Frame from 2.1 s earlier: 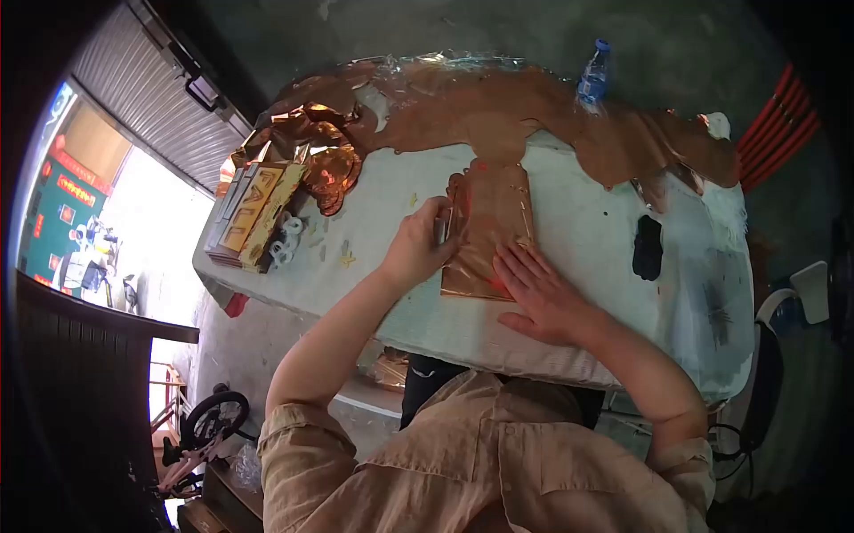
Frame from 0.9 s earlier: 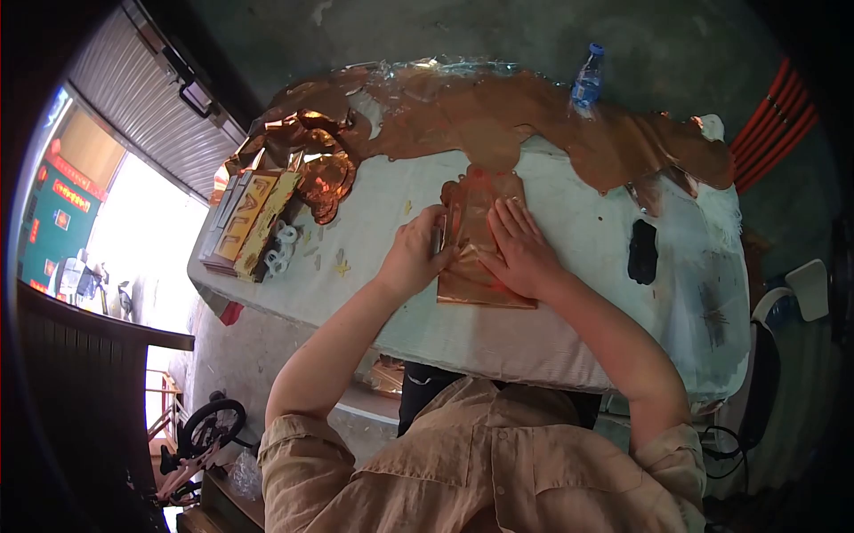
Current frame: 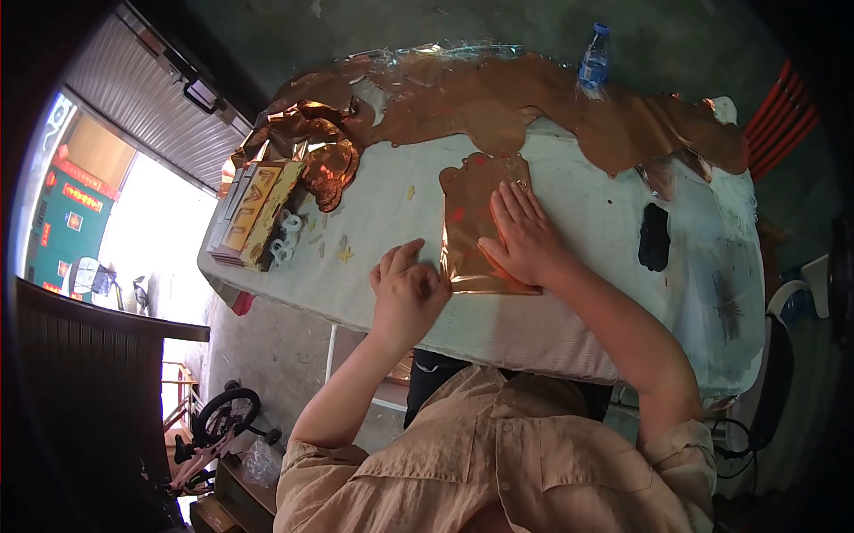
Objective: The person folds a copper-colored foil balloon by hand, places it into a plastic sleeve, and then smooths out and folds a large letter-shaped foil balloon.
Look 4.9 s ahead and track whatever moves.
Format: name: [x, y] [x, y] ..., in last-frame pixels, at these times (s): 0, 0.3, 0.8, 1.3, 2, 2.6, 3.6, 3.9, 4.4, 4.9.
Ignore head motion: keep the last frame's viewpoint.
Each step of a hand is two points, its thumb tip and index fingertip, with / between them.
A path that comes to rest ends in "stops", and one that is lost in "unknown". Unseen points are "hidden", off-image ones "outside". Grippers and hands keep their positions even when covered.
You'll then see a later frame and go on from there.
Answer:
copper foil balloon: [487, 227] [487, 227] [488, 226] [488, 226] [488, 227] [491, 245] [491, 277] [488, 292] [489, 298] [491, 300]
left hand: [444, 283]/[430, 291] [428, 288]/[424, 272] [441, 307]/[454, 273] [438, 225]/[431, 200] [458, 204]/[447, 196] [456, 226]/[449, 216] [444, 246]/[446, 236] [442, 268]/[452, 247] [452, 296]/[465, 281] [454, 323]/[463, 295]

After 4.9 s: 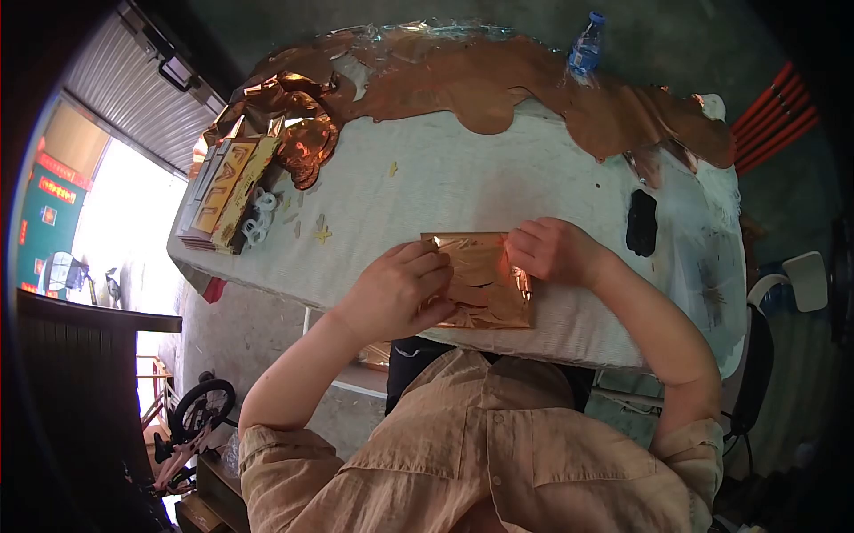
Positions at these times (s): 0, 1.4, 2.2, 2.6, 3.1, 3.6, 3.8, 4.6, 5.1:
copper foil balloon: [479, 281] [457, 280] stops
left hand: [441, 306]/[450, 276] [399, 283]/[408, 263] [417, 255]/[426, 243] [417, 255]/[426, 244] [412, 265]/[414, 253] [420, 255]/[431, 247] [424, 256]/[434, 250] [422, 258]/[422, 249] [425, 259]/[430, 253]
right hand: [525, 257]/[519, 253] [479, 295]/[484, 230] unknown

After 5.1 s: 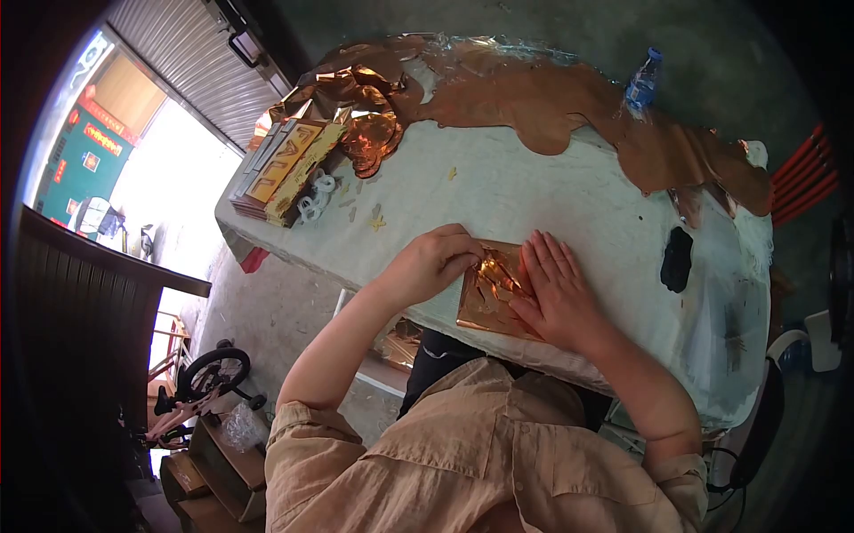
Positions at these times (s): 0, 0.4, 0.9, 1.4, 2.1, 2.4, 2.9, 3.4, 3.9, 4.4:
left hand: [473, 261]/[478, 256] [477, 268]/[478, 260] [471, 266]/[482, 243] [472, 271]/[479, 257] [464, 262]/[483, 252] [471, 262]/[482, 255] [469, 264]/[480, 253] [479, 277]/[478, 261] [460, 288]/[481, 261] [455, 307]/[480, 269]

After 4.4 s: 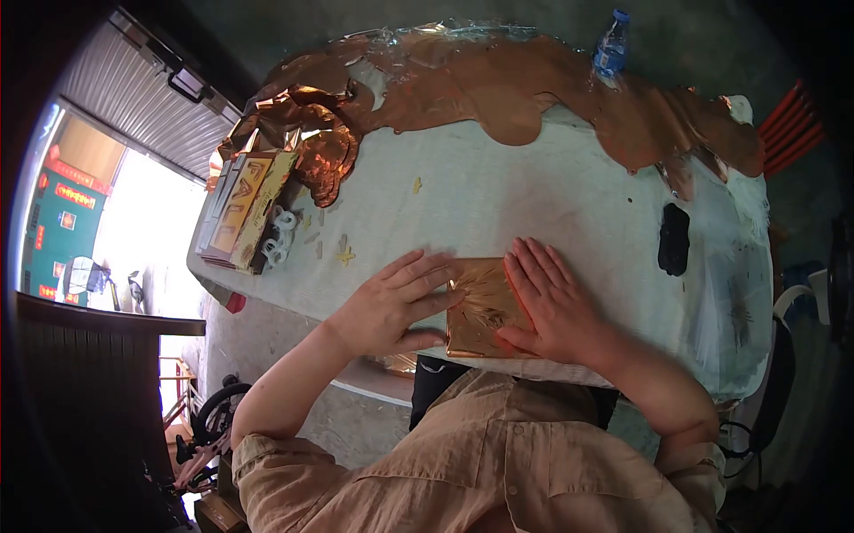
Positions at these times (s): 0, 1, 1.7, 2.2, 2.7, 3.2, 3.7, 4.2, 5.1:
copper foil balloon: [490, 306] [491, 345] [491, 288] [517, 266] [544, 223] [556, 220] [558, 221] [551, 224] [631, 184]
FALL printed card with gray back: [247, 208] [247, 208] [247, 208] [247, 208] [247, 208] [247, 208] [239, 203] [240, 194] [484, 283]
left hand: [441, 338]/[462, 293] [445, 362]/[463, 338] [440, 327]/[445, 312] [473, 306]/[476, 306] [523, 268]/[524, 274] [504, 265]/[518, 272] [264, 220]/[257, 223] [246, 207]/[246, 211] [401, 210]/[396, 221]

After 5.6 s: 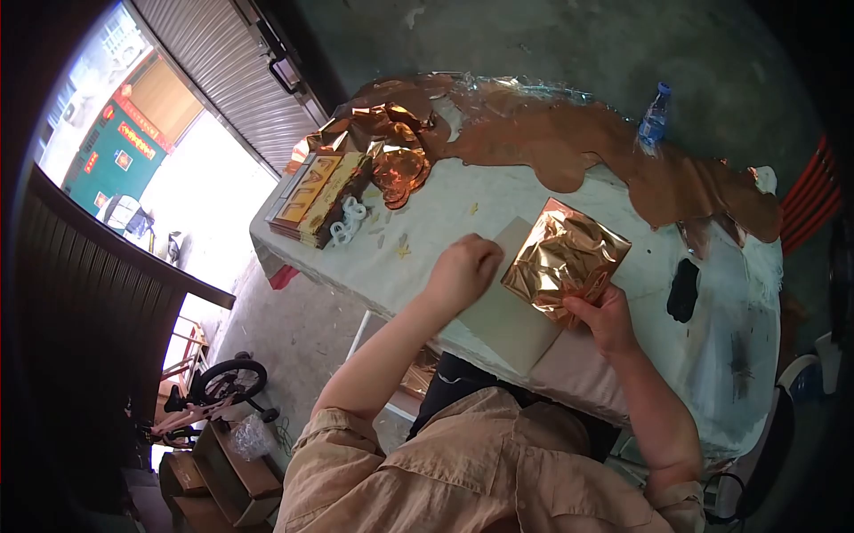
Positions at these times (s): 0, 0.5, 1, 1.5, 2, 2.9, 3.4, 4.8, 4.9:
copper foil balloon: [566, 261] [569, 259] [597, 244] [582, 242] [562, 296] [574, 301] stops
FALL printed card with gray back: [514, 304] [519, 288] [519, 288] [542, 296] [559, 301] stops
small white ribbon roll: hidden hidden [523, 291] [548, 295] hidden hidden hidden hidden hidden
left hand: [490, 256]/[488, 253] [366, 211]/[359, 211] [510, 298]/[515, 285] [492, 345]/[500, 316] [498, 316]/[505, 300] [557, 329]/[567, 291] [557, 326]/[569, 289] [531, 334]/[531, 324] [529, 335]/[534, 324]
right hand: [567, 302]/[568, 288] [570, 297]/[571, 281] [597, 276]/[600, 262] [593, 275]/[592, 265] [577, 319]/[575, 311] [589, 327]/[610, 286] [566, 306]/[586, 265] [562, 308]/[589, 261] unknown

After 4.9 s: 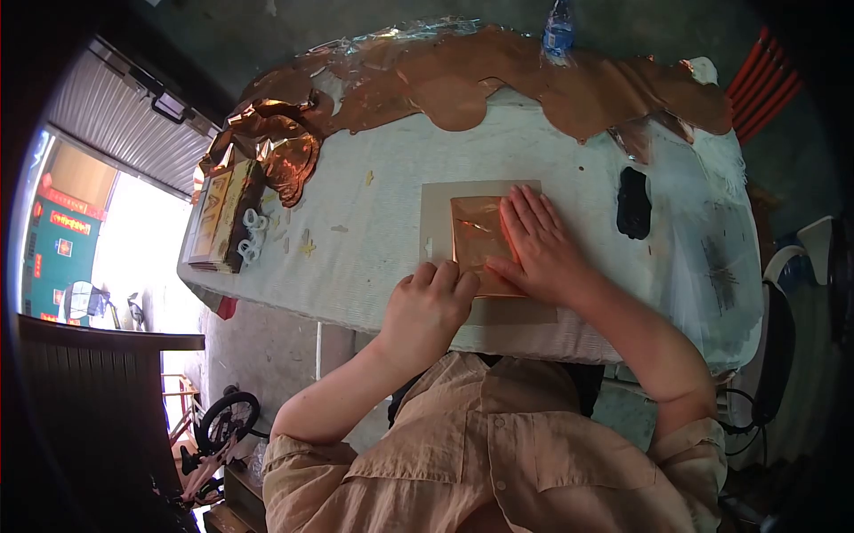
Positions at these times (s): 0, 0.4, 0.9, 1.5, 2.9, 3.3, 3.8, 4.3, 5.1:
copper foil balloon: [494, 247] [492, 248] [492, 248] [493, 247] [498, 246] [492, 249] [496, 246] [552, 232] [544, 225]
clear plastic sleeve: [702, 243] [702, 243] [702, 243] [702, 243] [702, 243] [702, 243] [702, 243] [702, 243] [700, 224]
left hand: [458, 301]/[459, 289] [442, 297]/[453, 275] [444, 272]/[454, 236] [466, 297]/[478, 204] [486, 295]/[492, 210] [476, 296]/[476, 212] [457, 307]/[441, 218] [512, 279]/[505, 198] [687, 271]/[689, 263]

